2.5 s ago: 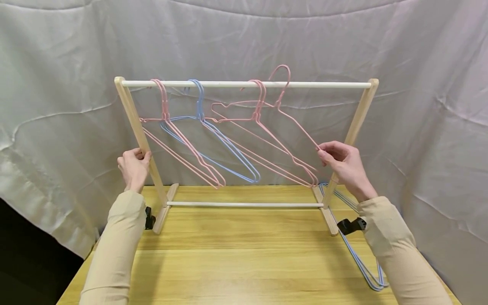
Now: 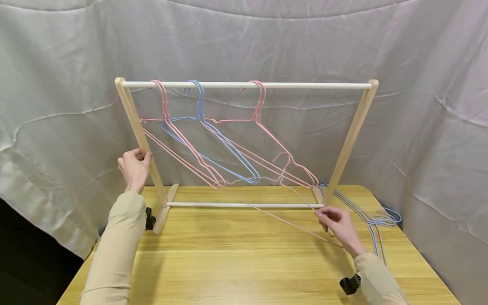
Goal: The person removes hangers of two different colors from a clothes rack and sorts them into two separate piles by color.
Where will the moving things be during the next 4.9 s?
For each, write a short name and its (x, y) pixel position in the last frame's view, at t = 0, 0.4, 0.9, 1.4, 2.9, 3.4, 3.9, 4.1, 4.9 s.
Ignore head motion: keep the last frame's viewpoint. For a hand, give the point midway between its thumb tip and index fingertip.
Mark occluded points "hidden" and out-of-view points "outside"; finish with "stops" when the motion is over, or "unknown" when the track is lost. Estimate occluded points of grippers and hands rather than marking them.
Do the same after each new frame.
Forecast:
pink wire hanger: (278, 196) (264, 213) (255, 228) (246, 242) (243, 249) stops
pink wire hanger: (259, 136) (259, 136) (259, 136) (259, 136) (259, 136) (259, 136) (259, 136) (262, 136) (272, 130)
right hand: (317, 215) (307, 225) (296, 237) (290, 247) (288, 246) (306, 169) (288, 154) (292, 153) (304, 148)

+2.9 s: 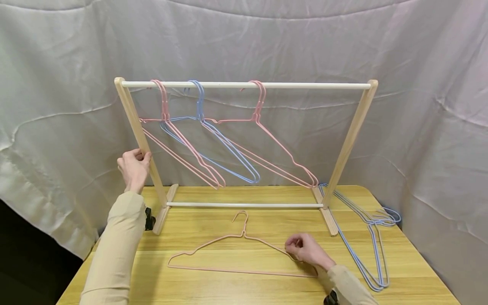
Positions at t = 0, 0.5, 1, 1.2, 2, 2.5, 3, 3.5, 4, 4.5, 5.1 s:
pink wire hanger: (259, 136) (259, 136) (259, 136) (262, 136) (272, 130) (276, 125) (282, 132) (284, 144) (282, 163) (279, 180) (270, 198)
right hand: (287, 246) (306, 169) (288, 154) (292, 153) (304, 147) (309, 147) (315, 154) (316, 164) (313, 179) (310, 194) (301, 211)

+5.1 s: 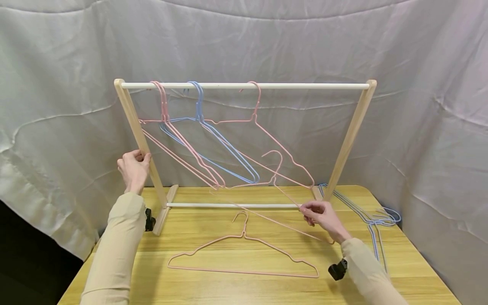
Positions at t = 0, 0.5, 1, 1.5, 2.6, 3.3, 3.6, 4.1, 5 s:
pink wire hanger: (270, 198) (261, 210) (252, 224) (246, 237) (243, 246) (243, 250) stops
right hand: (301, 211) (293, 222) (285, 232) (279, 241) (276, 252) (276, 252) (280, 236) (310, 163) (286, 153)

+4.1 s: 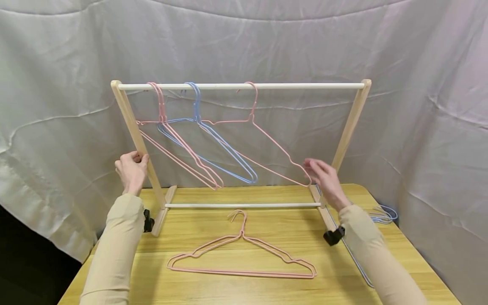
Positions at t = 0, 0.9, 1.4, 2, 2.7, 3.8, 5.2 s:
pink wire hanger: (252, 137) (252, 137) (253, 136) (256, 128) (258, 134) (256, 177) (254, 209)
right hand: (308, 163) (284, 153) (285, 150) (288, 147) (291, 153) (290, 190) (289, 217)

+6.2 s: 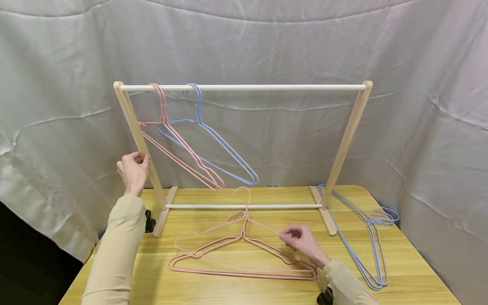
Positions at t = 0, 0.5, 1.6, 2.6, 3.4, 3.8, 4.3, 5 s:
pink wire hanger: (246, 235) (244, 242) (243, 250) (243, 254) stops
right hand: (281, 237) (278, 244) (277, 248) (281, 227) (264, 171) (245, 159) (243, 159) (249, 153)

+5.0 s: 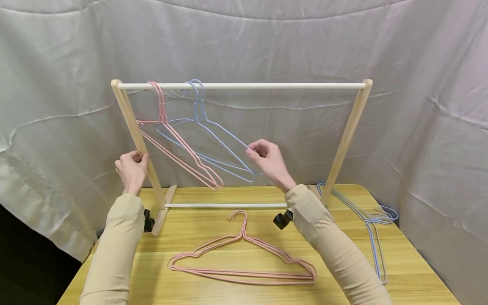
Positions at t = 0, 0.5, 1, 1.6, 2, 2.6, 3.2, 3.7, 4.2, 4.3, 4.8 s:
blue wire hanger: (209, 134) (215, 127) (225, 123) (245, 127) (258, 134) (285, 136) (320, 141) (347, 145) (369, 151) (372, 152) (394, 159)
right hand: (248, 152) (254, 148) (264, 148) (284, 159) (296, 167) (321, 176) (350, 186) (372, 195) (385, 203) (387, 204) (401, 213)

